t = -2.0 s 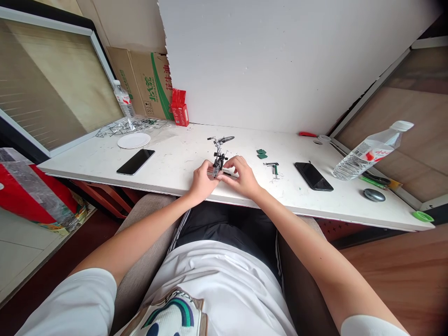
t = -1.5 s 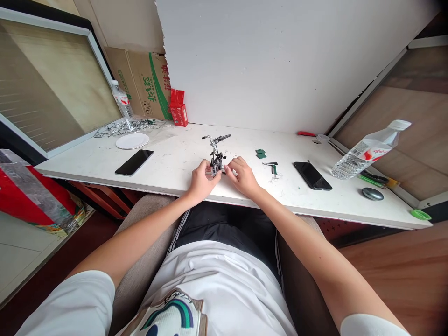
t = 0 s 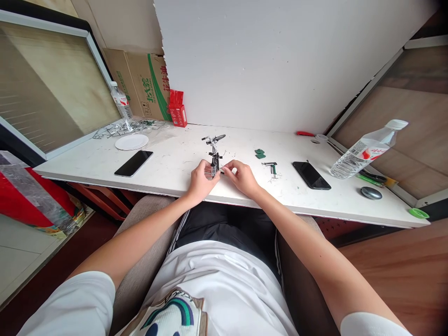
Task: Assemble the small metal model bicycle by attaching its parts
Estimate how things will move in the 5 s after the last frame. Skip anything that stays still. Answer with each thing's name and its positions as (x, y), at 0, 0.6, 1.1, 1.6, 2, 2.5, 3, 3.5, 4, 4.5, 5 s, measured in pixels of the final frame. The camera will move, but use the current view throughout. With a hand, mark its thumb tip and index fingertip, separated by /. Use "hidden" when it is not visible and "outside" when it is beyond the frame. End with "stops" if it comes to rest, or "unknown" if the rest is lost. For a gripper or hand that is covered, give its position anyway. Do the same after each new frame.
right hand: (222, 167)/(224, 171) (222, 168)/(226, 173) (222, 170)/(225, 175) (223, 169)/(226, 174) (222, 169)/(226, 174) (221, 169)/(225, 174) (221, 169)/(223, 169) (224, 166)/(232, 180) (222, 167)/(223, 169) stops

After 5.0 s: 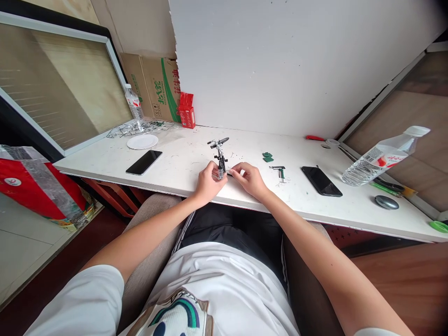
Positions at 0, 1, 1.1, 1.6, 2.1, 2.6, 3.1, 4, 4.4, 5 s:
left hand: (226, 175)/(219, 173) (229, 179)/(222, 176) (228, 176)/(219, 174) (230, 177)/(221, 175) (230, 180)/(223, 176) (229, 177)/(221, 174) (230, 177)/(221, 174) (232, 182)/(228, 174) stops
right hand: (230, 171)/(231, 175) (232, 168)/(238, 184) (232, 168)/(233, 178) (233, 167)/(237, 183) (231, 169)/(238, 183) (231, 170)/(234, 181) (231, 171)/(232, 174) (235, 170)/(239, 178) stops

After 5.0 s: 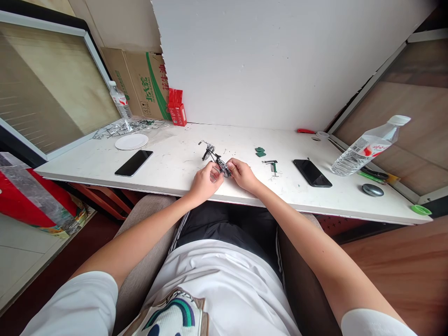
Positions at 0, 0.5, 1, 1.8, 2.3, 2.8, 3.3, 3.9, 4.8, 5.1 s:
black metal model bicycle: (217, 161) (216, 161) (213, 160) (213, 160) (216, 155) (213, 155) (206, 157) (207, 159) (202, 157) (201, 157)
left hand: (223, 175)/(220, 171) (223, 176)/(221, 172) (221, 172)/(218, 170) (221, 173)/(218, 169) (223, 173)/(219, 172) (220, 161)/(219, 162) (214, 158)/(211, 160) (216, 159)/(212, 162) (212, 156)/(205, 160) (210, 155)/(204, 159)
right hand: (227, 162)/(230, 172) (227, 163)/(230, 172) (225, 163)/(227, 168) (222, 168)/(223, 169) (228, 158)/(237, 167) (227, 160)/(229, 166) (240, 153)/(237, 153) (235, 167)/(228, 167) (228, 154)/(223, 152) (227, 154)/(224, 158)

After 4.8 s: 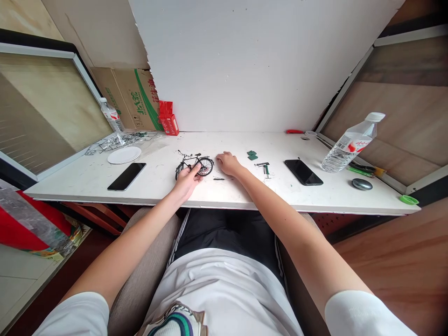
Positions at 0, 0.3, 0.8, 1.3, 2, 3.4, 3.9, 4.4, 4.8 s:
black metal model bicycle: (194, 165) (193, 165) (184, 162) (196, 165) stops
left hand: (203, 164)/(197, 168) (201, 163)/(196, 167) (194, 159)/(191, 164) (210, 168)/(204, 169) (211, 169)/(205, 170) (209, 169)/(205, 170) (211, 170)/(206, 169) (211, 172)/(205, 168) (210, 173)/(204, 168)
right hand: (221, 160)/(216, 158) (219, 160)/(217, 165) (218, 162)/(219, 164) (229, 161)/(226, 164) (224, 160)/(220, 156) (214, 169)/(214, 171) (211, 168)/(212, 172) stops

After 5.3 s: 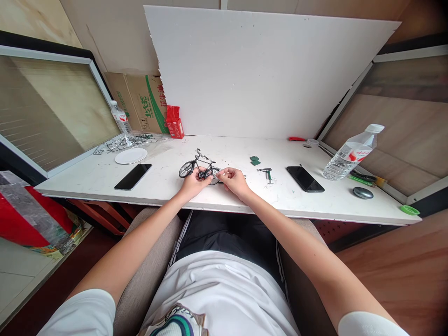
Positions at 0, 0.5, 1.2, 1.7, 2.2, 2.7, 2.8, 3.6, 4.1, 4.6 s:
right hand: (215, 172)/(221, 175) (217, 170)/(216, 167) (218, 169)/(215, 172) (227, 161)/(225, 161) (235, 173)/(231, 175) (234, 174)/(224, 170) (234, 174)/(225, 173) (224, 169)/(223, 171) (215, 178)/(215, 179) (216, 177)/(215, 179)

